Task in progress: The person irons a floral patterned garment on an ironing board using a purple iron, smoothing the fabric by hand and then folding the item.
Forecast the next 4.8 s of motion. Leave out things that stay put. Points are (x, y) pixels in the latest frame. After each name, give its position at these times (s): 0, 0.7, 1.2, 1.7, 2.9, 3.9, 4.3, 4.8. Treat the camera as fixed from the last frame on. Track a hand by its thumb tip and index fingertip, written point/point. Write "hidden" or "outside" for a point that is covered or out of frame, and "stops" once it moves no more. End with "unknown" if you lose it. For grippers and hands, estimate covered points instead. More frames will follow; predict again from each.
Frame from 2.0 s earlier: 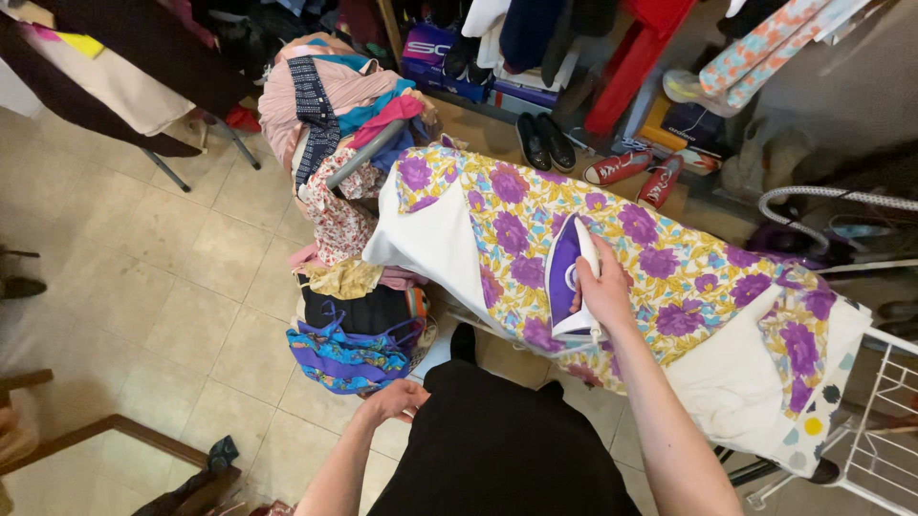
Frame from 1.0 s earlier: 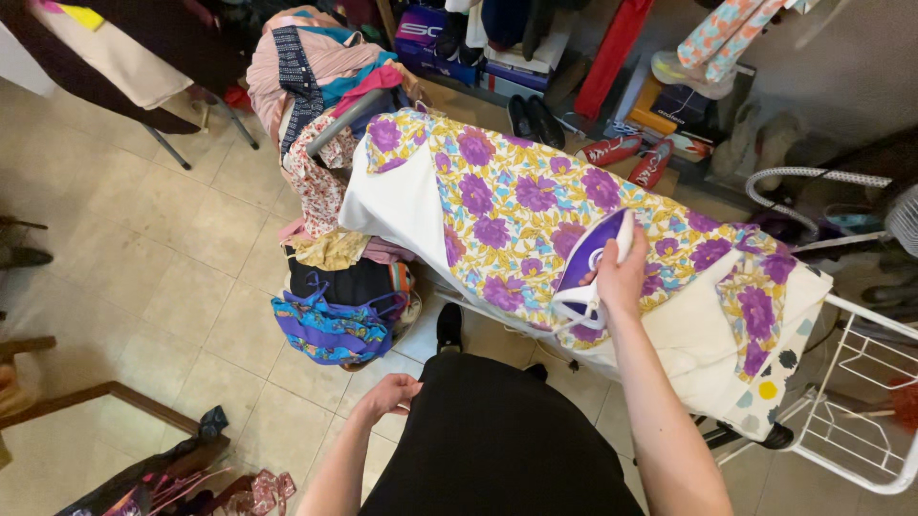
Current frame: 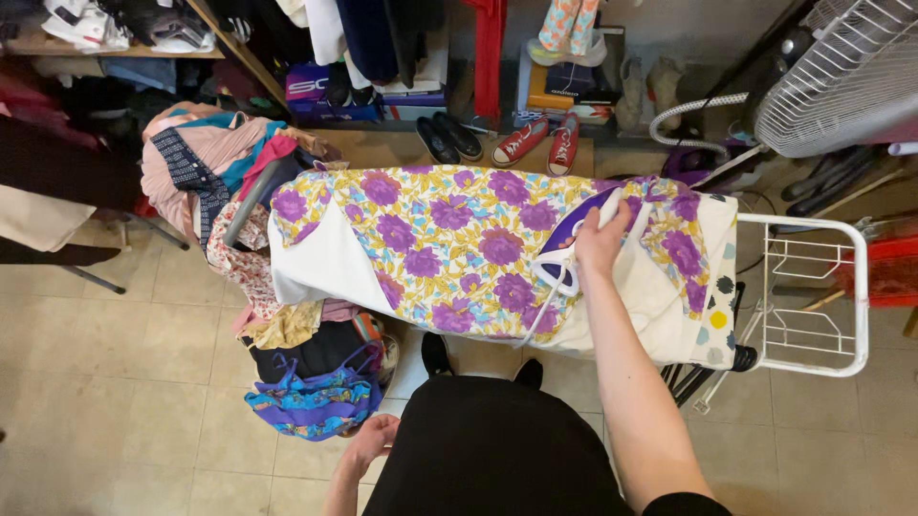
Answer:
purple and white iron: (578, 239) (596, 227) (595, 219) (589, 228) (527, 309) (519, 294) (500, 299) (472, 304)
left hand: (401, 425)/(402, 430) (391, 416)/(394, 418) (397, 418)/(398, 424) (405, 427)/(409, 430) (417, 367)/(411, 368) (447, 330)/(440, 341) (439, 335)/(435, 346) (450, 339)/(442, 349)
right hand: (594, 210)/(616, 200) (616, 197)/(639, 190) (614, 187)/(633, 174) (603, 198)/(621, 182) (525, 297)/(524, 267) (516, 282)/(523, 252) (498, 284)/(504, 254) (468, 287)/(470, 256)

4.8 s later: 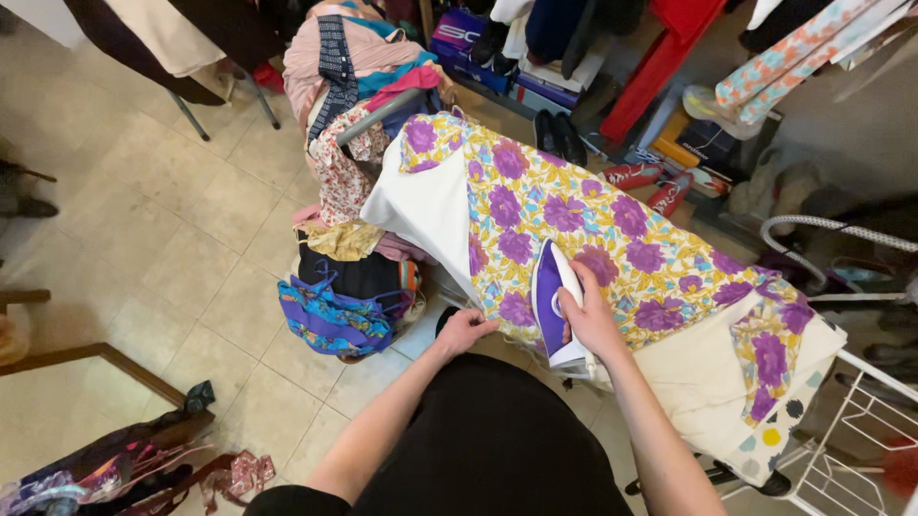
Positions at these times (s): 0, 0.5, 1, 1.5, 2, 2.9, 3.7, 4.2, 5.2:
purple and white iron: (556, 305) (533, 282) (514, 250) (492, 213) (482, 175) (481, 152) (505, 189) (573, 211) (656, 302)
left hand: (499, 325)/(486, 330) (495, 326)/(486, 324) (455, 257)/(451, 265) (440, 236)/(434, 247) (416, 173)/(415, 155) (409, 171)/(411, 171) (411, 173)/(411, 175) (410, 175)/(407, 175) (443, 211)/(434, 216)
right hand: (563, 288)/(575, 261) (540, 277)/(551, 250) (525, 252)/(544, 234) (502, 208)/(518, 189) (490, 163)/(503, 144) (479, 137)/(486, 116) (509, 172)/(521, 155) (583, 199)/(604, 189) (663, 289)/(683, 278)

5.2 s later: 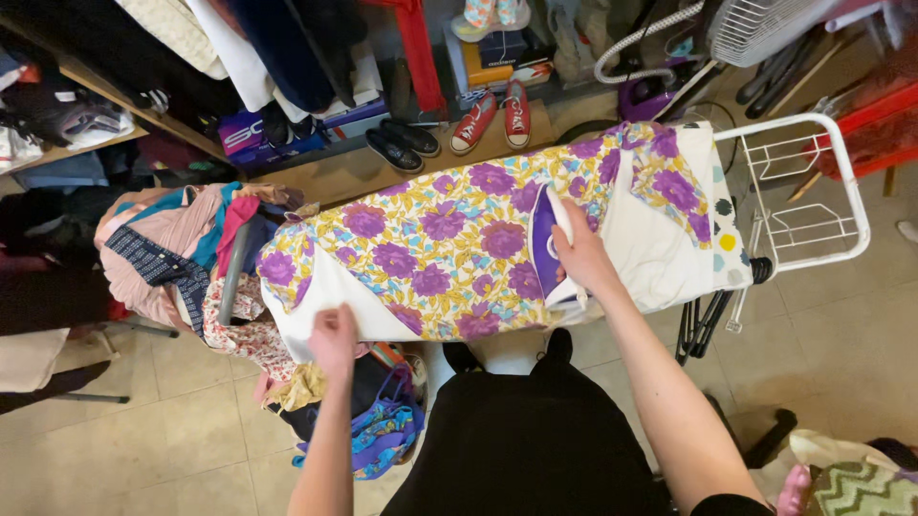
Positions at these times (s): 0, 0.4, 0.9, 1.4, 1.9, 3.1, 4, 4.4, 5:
purple and white iron: (555, 248) (550, 318) (642, 375) (806, 417) (889, 232) (814, 207) stops
purple and yellow floral garment: (485, 241) (485, 241) (484, 240) (489, 238) (494, 239) (494, 239) (482, 239) (488, 241) (498, 266)
left hand: (349, 308)/(345, 317) (467, 335)/(460, 343) (461, 345)/(458, 353) (461, 346)/(453, 350) (470, 354)/(470, 366) (378, 312)/(379, 317) (439, 331)/(422, 343) (459, 331)/(445, 341) (462, 382)/(462, 386)
right hand: (552, 230)/(560, 204) (547, 315)/(540, 284) (665, 403)/(666, 403) (824, 440)/(819, 429) (917, 209)/(908, 251) (726, 194)/(721, 202) (569, 285)/(579, 288) (562, 282)/(571, 285) (600, 326)/(607, 336)

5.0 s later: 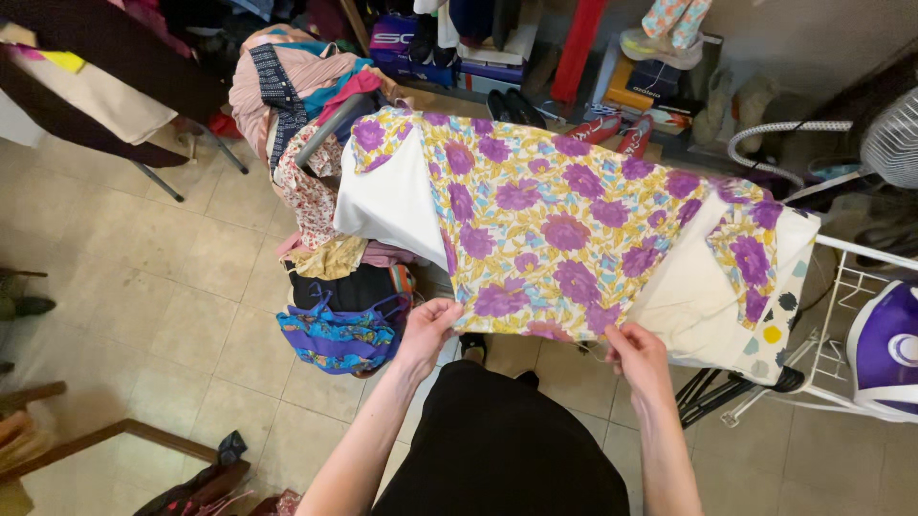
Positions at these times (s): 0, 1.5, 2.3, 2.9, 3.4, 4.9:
purple and yellow floral garment: (552, 226) (557, 215) (555, 205) (553, 212) (554, 216) (546, 204)
left hand: (463, 306)/(461, 310) (419, 133)/(409, 151) (403, 125)/(396, 144) (435, 208)/(423, 217) (419, 273)/(414, 268) (402, 185)/(388, 184)
right hand: (610, 329)/(611, 341) (704, 210)/(699, 223) (727, 200)/(722, 210) (659, 253)/(665, 268) (679, 303)/(679, 313) (612, 233)/(606, 240)

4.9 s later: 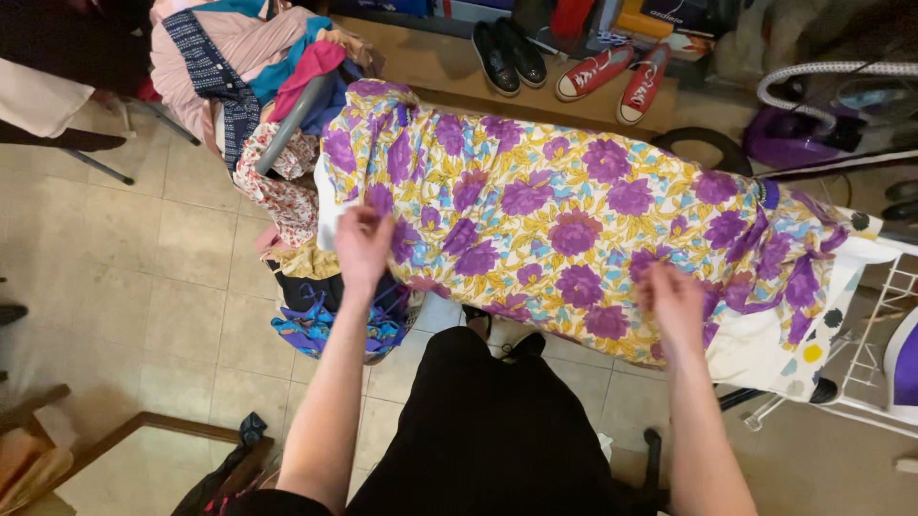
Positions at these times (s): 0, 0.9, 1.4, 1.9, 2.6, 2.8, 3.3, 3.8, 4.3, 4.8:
purple and yellow floral garment: (571, 229) (580, 234) (578, 233) (578, 224) (584, 234) (583, 239) (563, 276) (544, 256) (569, 246) (570, 236)
left hand: (399, 220)/(382, 218) (348, 124)/(327, 136) (331, 76)/(327, 87) (328, 127)/(294, 134) (427, 258)/(413, 264) (417, 273)/(416, 276) (391, 378)/(387, 369) (401, 349)/(387, 348) (364, 151)/(332, 142) (353, 137)/(338, 152)
right hand: (652, 271)/(643, 276) (833, 255)/(844, 262) unknown

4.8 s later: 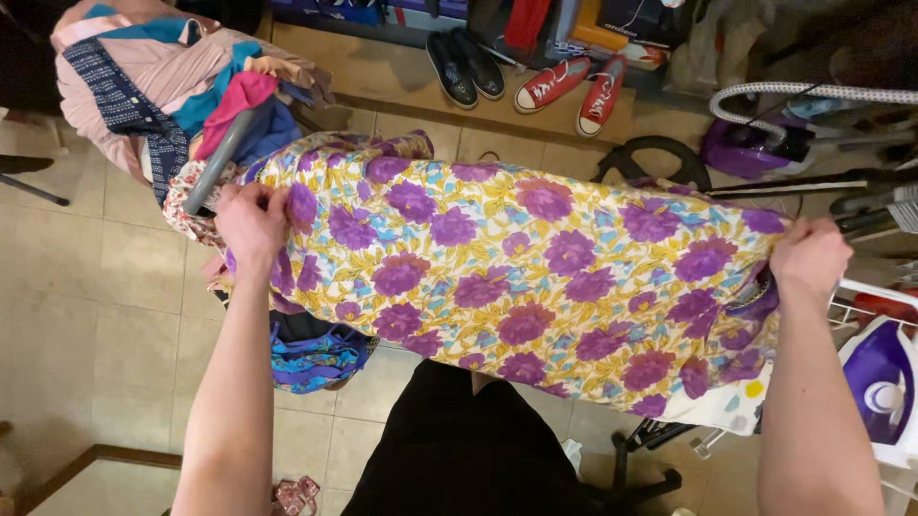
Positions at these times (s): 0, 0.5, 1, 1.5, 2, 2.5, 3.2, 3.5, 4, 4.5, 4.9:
left hand: (287, 185)/(271, 201) (302, 186)/(300, 213) (274, 173)/(266, 200) (323, 295)/(284, 297) (324, 305)/(322, 301) (298, 380)/(297, 392) (441, 316)/(436, 324) (438, 287)/(443, 287) (364, 190)/(356, 180) (394, 166)/(387, 152) (417, 162)/(415, 165)
right hand: (806, 222)/(796, 236) (720, 246)/(739, 262) (798, 257)/(793, 272) (666, 369)/(669, 389) (670, 405)/(667, 410) (688, 458)/(690, 469) (549, 340)/(533, 350) (563, 306)/(545, 305) (667, 270)/(658, 268) (642, 259)/(657, 229) (644, 251)/(644, 233)

